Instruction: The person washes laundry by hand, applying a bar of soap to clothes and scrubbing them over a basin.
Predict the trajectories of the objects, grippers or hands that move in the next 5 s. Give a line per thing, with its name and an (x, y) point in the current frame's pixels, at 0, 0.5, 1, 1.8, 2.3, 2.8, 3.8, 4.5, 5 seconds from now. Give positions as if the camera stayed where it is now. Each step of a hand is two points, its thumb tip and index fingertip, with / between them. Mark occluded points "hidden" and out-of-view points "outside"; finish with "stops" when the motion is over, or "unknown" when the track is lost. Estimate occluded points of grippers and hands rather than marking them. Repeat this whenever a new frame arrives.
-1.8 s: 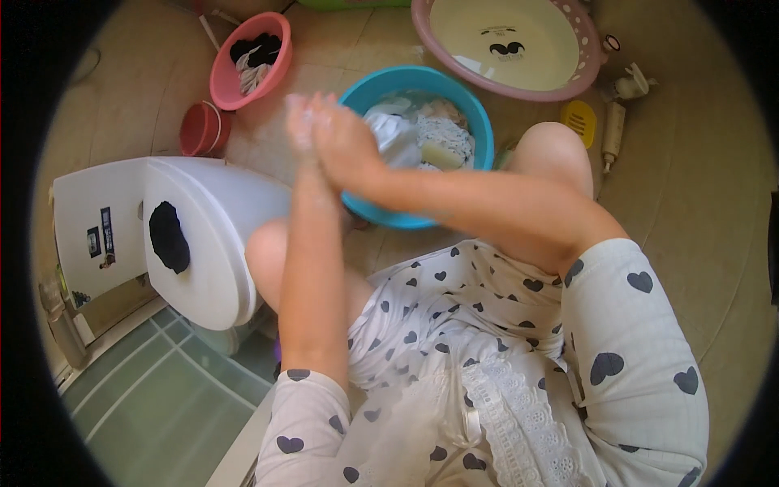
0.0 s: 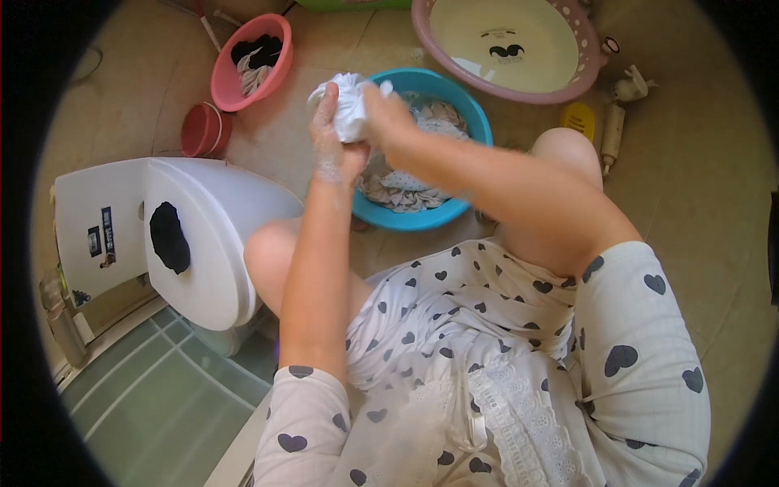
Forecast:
white garment: (349, 105) (351, 119) (343, 121) (344, 106) (350, 88) (312, 135) (327, 109) (329, 129) (337, 85)
left hand: (315, 91)/(341, 80) (308, 121)/(328, 107) (321, 118)/(339, 111) (323, 103)/(343, 96) (331, 98)/(347, 84) (344, 130)/(330, 108) (329, 111)/(351, 102) (302, 131)/(325, 105) (309, 84)/(335, 67)
right hand: (359, 91)/(366, 97) (303, 134)/(300, 120) (297, 142)/(296, 127) (330, 140)/(328, 121) (328, 92)/(340, 81) (289, 173)/(295, 152) (313, 150)/(312, 127) (295, 177)/(292, 153) (340, 73)/(331, 78)

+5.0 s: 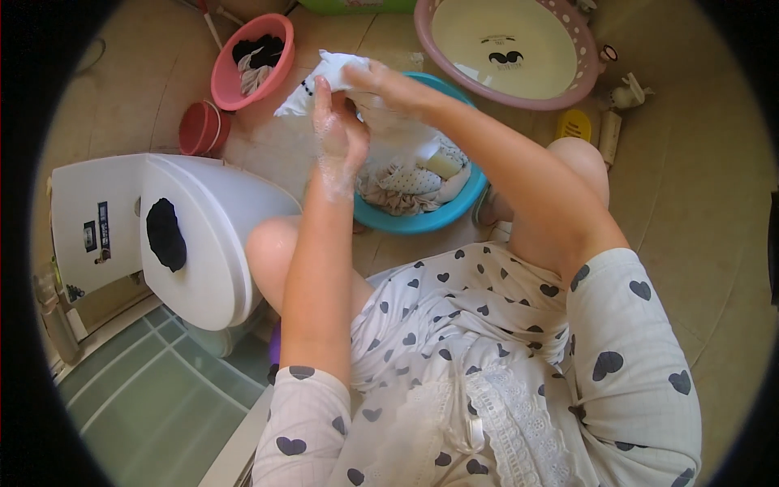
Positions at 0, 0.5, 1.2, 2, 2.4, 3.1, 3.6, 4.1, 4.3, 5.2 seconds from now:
white garment: (347, 83) (336, 94) (338, 94) (341, 78) (375, 134) (384, 103) (387, 140) (396, 147) (385, 127) (392, 139)
left hand: (320, 80)/(345, 65) (334, 95)/(367, 87) (347, 91)/(349, 82) (303, 90)/(324, 78) (271, 104)/(319, 76) (349, 118)/(337, 103) (399, 154)/(386, 136) (396, 167)/(390, 160) (387, 147)/(374, 141) (392, 144)/(379, 139)
right hand: (350, 71)/(340, 77) (343, 103)/(361, 101) (366, 39)/(355, 72) (314, 81)/(322, 85) (282, 138)/(289, 120) (391, 48)/(404, 47) (405, 136)/(397, 118) (411, 136)/(405, 129) (406, 116)/(402, 104) (415, 141)/(399, 123)

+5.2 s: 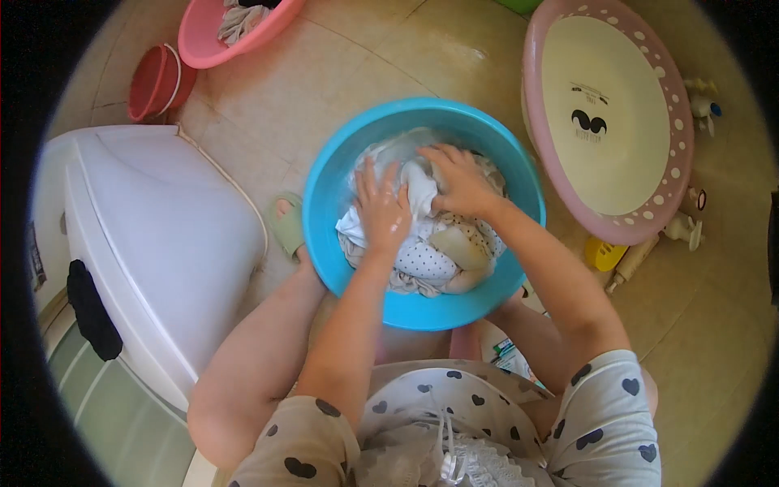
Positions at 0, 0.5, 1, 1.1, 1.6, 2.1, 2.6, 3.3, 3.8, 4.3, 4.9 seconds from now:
white garment: (408, 183) (398, 176) (404, 195) (404, 179) (386, 178) (387, 199) (389, 230) (461, 222) (426, 144) (469, 172) (409, 174)
pale yellow soap bar: (461, 247) (461, 247) (461, 247) (461, 247) (444, 240) (466, 222) (488, 203) (673, 362) (448, 262) (552, 242) (327, 415)
left hand: (406, 189)/(389, 172) (378, 161)/(377, 159) (393, 198)/(385, 191) (387, 189)/(381, 181) (375, 205)/(362, 184) (371, 226)/(348, 202) (310, 264)/(373, 210) (300, 298)/(565, 226) (379, 221)/(514, 225) (399, 253)/(554, 189) (253, 176)/(410, 157)
right hand: (438, 198)/(425, 162) (424, 164)/(423, 141) (434, 182)/(423, 163) (427, 180)/(422, 157) (447, 220)/(469, 193) (447, 243)/(446, 230) (469, 214)/(469, 203) (525, 330)/(565, 191) (383, 210)/(502, 132) (589, 125)/(496, 90) (280, 352)/(370, 278)

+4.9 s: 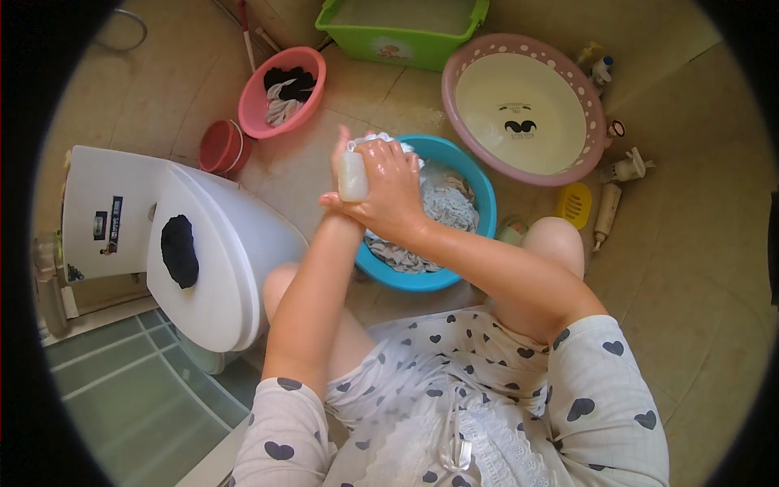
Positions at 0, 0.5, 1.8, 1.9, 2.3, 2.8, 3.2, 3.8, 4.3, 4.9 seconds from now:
white garment: (387, 146) (381, 137) (371, 170) (393, 195) (431, 224) (423, 207) (399, 237) stops
pale yellow soap bar: (353, 175) (392, 131) (408, 126) (429, 118) (429, 129) (459, 132) (460, 132) (442, 116) (466, 98) (496, 102)
white polka-dot camisole: (444, 209) (444, 209) (444, 209) (444, 209) (444, 209) (444, 209) (443, 228) (441, 208) (424, 168) (411, 155)
left hand: (336, 127)/(381, 128) (366, 135)/(389, 127) (384, 127)/(401, 124) (408, 141)/(413, 132) (395, 185)/(394, 185) (419, 223)/(406, 202) (439, 238)/(427, 218) (391, 188)/(390, 175) (353, 142)/(361, 125) (339, 153)/(337, 141)
right hand: (337, 177)/(369, 144) (355, 139)/(394, 118) (380, 126)/(401, 129) (408, 101)/(408, 118) (421, 87)/(417, 101) (457, 90)/(458, 93) (452, 93)/(441, 101) (424, 151)/(428, 148) (459, 142)/(451, 122) (476, 105)/(466, 88)

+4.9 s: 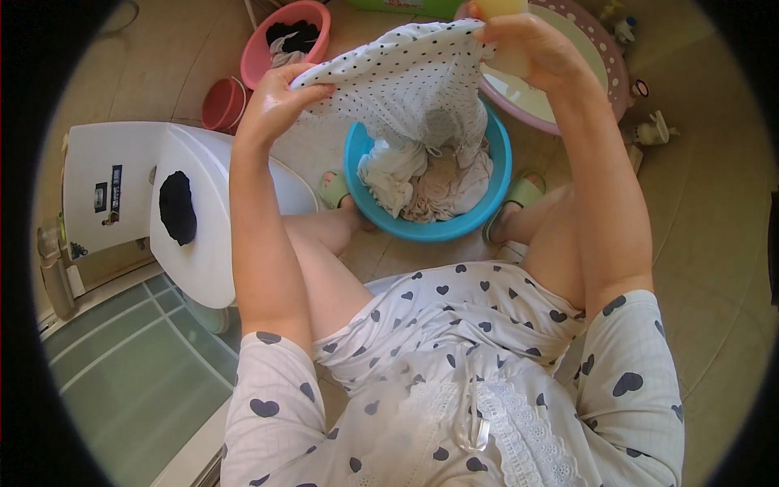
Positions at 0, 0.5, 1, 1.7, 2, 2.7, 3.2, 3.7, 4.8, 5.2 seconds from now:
pale yellow soap bar: (505, 30) (445, 44) (442, 26) (442, 70) (435, 122) (489, 71) (511, 38) (423, 17) (446, 70) (470, 59)
white polka-dot camisole: (408, 83) (408, 98) (396, 114) (366, 87) (360, 73) (361, 82) (414, 89) (404, 107) (367, 102) (399, 105)
left hand: (332, 90)/(331, 80) (401, 177)/(386, 136) (370, 94)/(383, 96) (279, 61)/(315, 40) (277, 63)/(311, 39) (254, 58)/(283, 35) (231, 62)/(250, 55) (385, 81)/(363, 26) (271, 39)/(289, 39) (300, 65)/(325, 70)
right hand: (481, 32)/(471, 16) (425, 14)/outside (415, 45)/(410, 29) (440, 109)/(443, 92) (432, 157)/(427, 133) (477, 63)/(464, 55) outside (383, 27)/(376, 6) (428, 89)/(413, 73) (451, 64)/(437, 55)

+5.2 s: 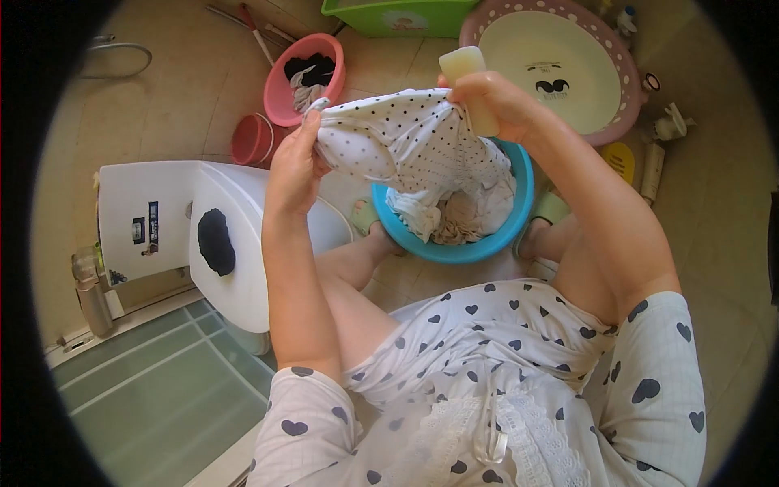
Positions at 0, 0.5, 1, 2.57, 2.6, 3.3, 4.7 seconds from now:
pale yellow soap bar: (469, 85) (459, 83) (425, 67) (462, 114) (461, 112) (540, 57) (402, 143)
white polka-dot camisole: (408, 140) (410, 143) (424, 150) (381, 135) (381, 134) (409, 119) (308, 106)
left hand: (309, 112)/(335, 112) (333, 102)/(367, 98) (398, 168)/(385, 137) (278, 109)/(309, 83) (281, 107)/(312, 81) (287, 120)/(301, 113) (169, 157)/(204, 104)
right hand: (450, 94)/(437, 85) (437, 100)/(434, 100) (414, 97)/(418, 100) (440, 123)/(437, 113) (438, 118)/(435, 108) (522, 32)/(521, 27) (394, 177)/(401, 172)

